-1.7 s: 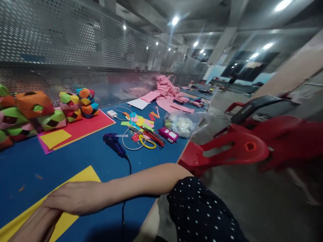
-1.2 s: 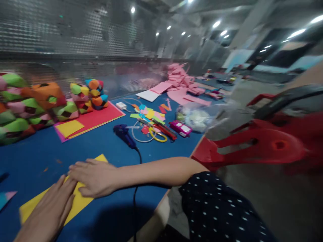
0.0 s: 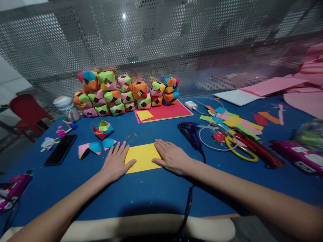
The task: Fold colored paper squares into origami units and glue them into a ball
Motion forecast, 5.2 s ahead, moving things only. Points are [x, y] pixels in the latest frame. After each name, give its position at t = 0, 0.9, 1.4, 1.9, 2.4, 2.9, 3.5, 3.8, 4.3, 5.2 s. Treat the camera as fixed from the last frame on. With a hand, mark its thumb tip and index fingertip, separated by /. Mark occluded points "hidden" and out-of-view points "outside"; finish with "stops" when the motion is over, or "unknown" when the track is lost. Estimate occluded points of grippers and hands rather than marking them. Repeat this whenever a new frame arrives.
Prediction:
yellow paper sheet: [141, 158] [142, 152] [137, 148] [135, 149] [136, 146] [131, 145] [133, 143] [134, 142] [135, 142] [131, 149]
red and black utility knife: [257, 147] [257, 147] [257, 147] [257, 147] [257, 147] [253, 142] [224, 144] [175, 140] [177, 143] [177, 143]
left hand: [135, 161]/[129, 146] [133, 154]/[124, 136] [138, 160]/[144, 156] [138, 188]/[145, 173] [130, 170]/[136, 158] [123, 161]/[128, 152] [138, 148]/[132, 138] [136, 148]/[134, 137] [134, 148]/[136, 140] [120, 195]/[123, 179]
right hand: [153, 159]/[154, 145] [151, 160]/[152, 159] [152, 156]/[147, 148] [149, 153]/[149, 139] [193, 157]/[186, 155] [254, 144]/[255, 148] [227, 160]/[217, 146] [181, 145]/[176, 140] [150, 159]/[144, 148] [138, 182]/[134, 159]

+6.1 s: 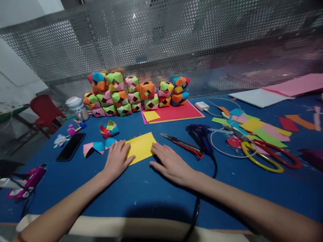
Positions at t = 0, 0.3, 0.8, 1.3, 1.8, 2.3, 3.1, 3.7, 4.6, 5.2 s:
yellow paper sheet: [136, 149] [140, 148] [141, 153] [137, 161] [140, 162] [140, 153] [139, 152] [139, 151] [140, 155] [139, 156]
red and black utility knife: [184, 145] [184, 145] [184, 145] [178, 142] [182, 157] [180, 155] [180, 155] [178, 160] [170, 167] [160, 171]
left hand: [133, 156]/[130, 146] [133, 156]/[131, 145] [133, 151]/[134, 139] [133, 153]/[139, 150] [135, 154]/[140, 146] [147, 168]/[154, 160] [146, 164]/[154, 157] [146, 161]/[154, 156] [142, 161]/[149, 156] [141, 162]/[149, 157]
right hand: [152, 164]/[150, 149] [157, 141]/[155, 132] [155, 142]/[152, 137] [178, 145]/[176, 138] [188, 159]/[178, 154] [187, 159]/[176, 153] [190, 161]/[178, 155] [188, 166]/[175, 160] [181, 173]/[170, 166] [173, 177]/[161, 170]

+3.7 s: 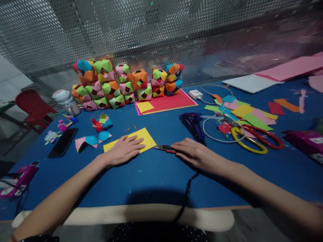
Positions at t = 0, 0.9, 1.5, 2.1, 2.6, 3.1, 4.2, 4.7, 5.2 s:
red and black utility knife: [170, 149] [162, 156] [152, 162] [142, 167] [135, 170] [127, 178] [171, 156] [175, 154] [164, 157]
left hand: [139, 152]/[147, 147] [135, 152]/[143, 148] [135, 154]/[143, 148] [135, 154]/[143, 149] [136, 155]/[144, 150] [136, 155]/[143, 150] [122, 157]/[126, 153] [118, 152]/[122, 152] [116, 151]/[121, 150]
right hand: [179, 155]/[168, 149] [173, 162]/[162, 155] [165, 166]/[153, 160] [154, 172]/[142, 166] [148, 174]/[137, 169] [143, 181]/[131, 176] [187, 168]/[177, 157] [186, 164]/[179, 152] [176, 170]/[167, 159]

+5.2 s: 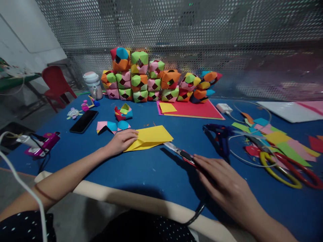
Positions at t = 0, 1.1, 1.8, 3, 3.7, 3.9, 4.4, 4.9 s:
yellow paper sheet: [147, 138] [149, 141] [148, 140] [148, 140] [144, 139] [140, 135] [131, 135] [149, 157]
yellow paper piece: hidden hidden hidden hidden hidden [150, 146] [146, 149] [141, 135]
red and black utility knife: [187, 157] [140, 162] [134, 164] [180, 135] stops
left hand: [136, 139]/[140, 139] [135, 145]/[141, 143] [135, 145]/[141, 143] [141, 140]/[142, 128] [143, 135]/[142, 123] [136, 125]/[136, 123] [129, 127]/[128, 125] [145, 148]/[143, 147]
right hand: [198, 172]/[190, 159] [153, 168]/[144, 160] [149, 171]/[139, 165] [170, 132]/[169, 128] [161, 124]/[162, 127] [161, 114]/[158, 118] [149, 129]/[147, 121] [148, 134]/[142, 127]

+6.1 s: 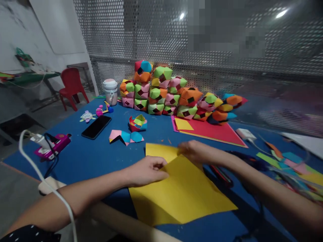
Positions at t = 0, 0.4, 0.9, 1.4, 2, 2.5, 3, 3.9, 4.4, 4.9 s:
yellow paper sheet: [181, 192] [159, 169] [157, 160] [163, 159] [178, 165] [176, 179] [173, 181] stops
yellow paper piece: [175, 127] [181, 120] [194, 125] stops
red and black utility knife: [218, 173] [218, 173] [211, 153] [214, 161] [219, 163] stops
left hand: [169, 177]/[167, 175] [156, 156]/[156, 155] [150, 152]/[149, 141] [154, 155]/[158, 145] [170, 156]/[163, 139] [161, 158]/[164, 161] [159, 164]/[170, 164] [160, 174]/[171, 166] stops

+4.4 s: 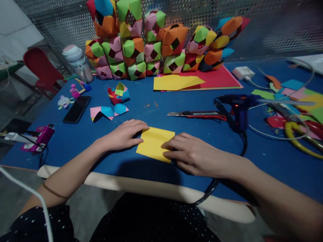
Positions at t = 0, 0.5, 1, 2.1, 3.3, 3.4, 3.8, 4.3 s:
left hand: [143, 140]/[153, 130] [142, 139]/[151, 130] [159, 164]/[155, 162] [175, 196]/[163, 166] [173, 196]/[163, 168] [175, 197]/[163, 167] [168, 181]/[161, 164] [152, 122]/[149, 110]
right hand: [175, 159]/[166, 159] [174, 159]/[166, 159] [173, 158]/[165, 160] [152, 154]/[144, 132] [148, 156]/[138, 133] [150, 152]/[141, 128] [161, 139]/[158, 124] [166, 134]/[166, 133]

